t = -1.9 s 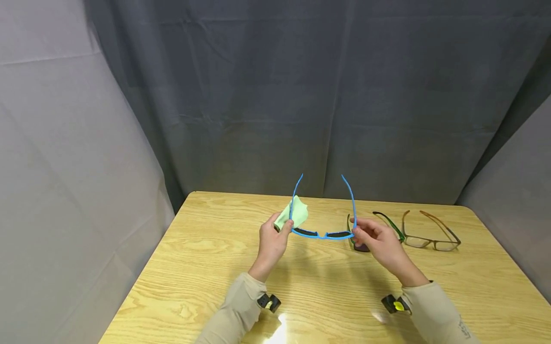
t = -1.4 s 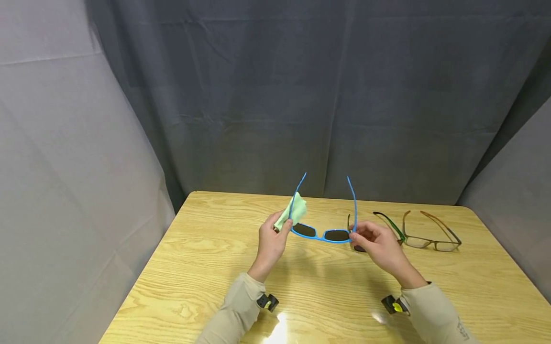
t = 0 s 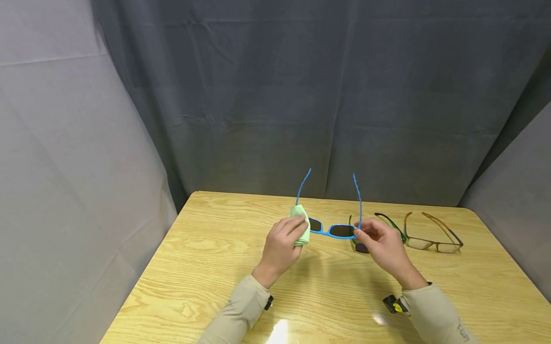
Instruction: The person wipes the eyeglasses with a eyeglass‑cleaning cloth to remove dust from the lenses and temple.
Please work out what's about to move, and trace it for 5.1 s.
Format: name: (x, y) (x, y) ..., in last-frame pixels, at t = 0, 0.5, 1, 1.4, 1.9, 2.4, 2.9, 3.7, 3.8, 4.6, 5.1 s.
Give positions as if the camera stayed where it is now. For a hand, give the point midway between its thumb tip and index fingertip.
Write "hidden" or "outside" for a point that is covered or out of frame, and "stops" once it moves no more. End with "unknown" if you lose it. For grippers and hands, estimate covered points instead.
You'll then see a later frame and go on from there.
light green cleaning cloth: (300, 225) (305, 229) (307, 233) stops
right hand: (360, 227) (361, 229) (360, 231) (361, 230) (361, 231) (358, 232) (356, 235) stops

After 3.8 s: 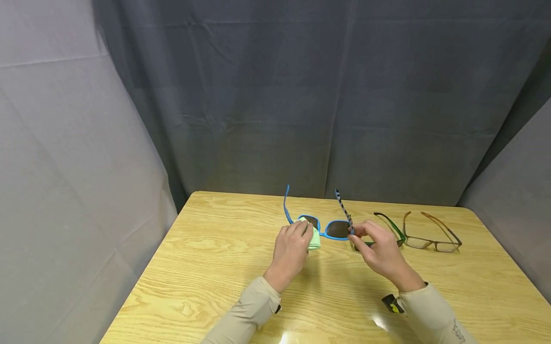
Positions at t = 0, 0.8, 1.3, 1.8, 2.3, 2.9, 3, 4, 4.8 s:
light green cleaning cloth: (309, 234) (308, 235) (310, 233) (311, 235) (311, 242) (313, 233) (316, 234) (322, 239) (326, 242)
left hand: (314, 231) (315, 231) (316, 230) (317, 236) (317, 239) (318, 230) (319, 232) (329, 242) (333, 244)

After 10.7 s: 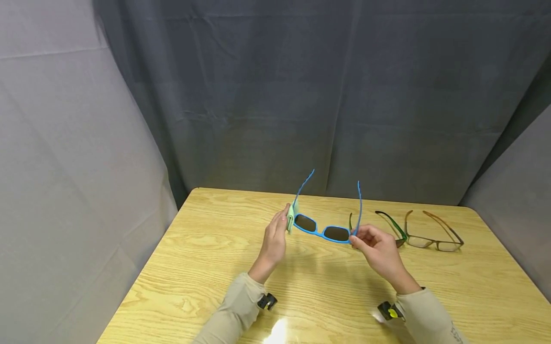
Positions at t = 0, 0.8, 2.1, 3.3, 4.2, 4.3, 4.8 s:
blue sunglasses: (320, 232) (317, 237) (313, 243) (312, 251) stops
light green cleaning cloth: (291, 216) (292, 220) (287, 217) (284, 211) (279, 206) (280, 206) (277, 203)
left hand: (294, 208) (302, 217) (296, 219) (293, 215) (288, 209) stops
right hand: (356, 236) (353, 238) (346, 238) (343, 243) stops

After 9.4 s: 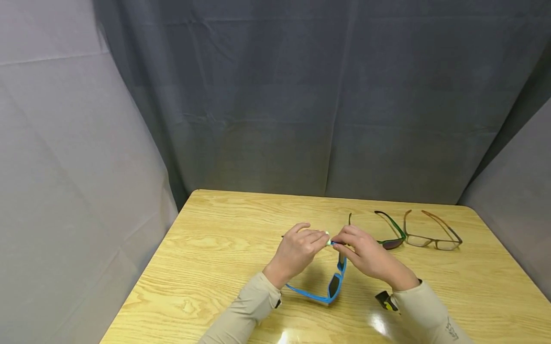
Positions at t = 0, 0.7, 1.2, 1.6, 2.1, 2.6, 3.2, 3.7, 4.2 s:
light green cleaning cloth: (327, 238) (326, 241) (322, 238) (318, 236) (312, 234) (308, 232) (304, 232) (287, 231) (273, 235)
left hand: (332, 236) (330, 240) (326, 236) (322, 234) (318, 231) (313, 230) (311, 229) (296, 225) (282, 226)
right hand: (340, 244) (341, 248) (343, 246) (344, 245) (347, 244) (349, 244) (353, 245) (358, 243) (359, 235)

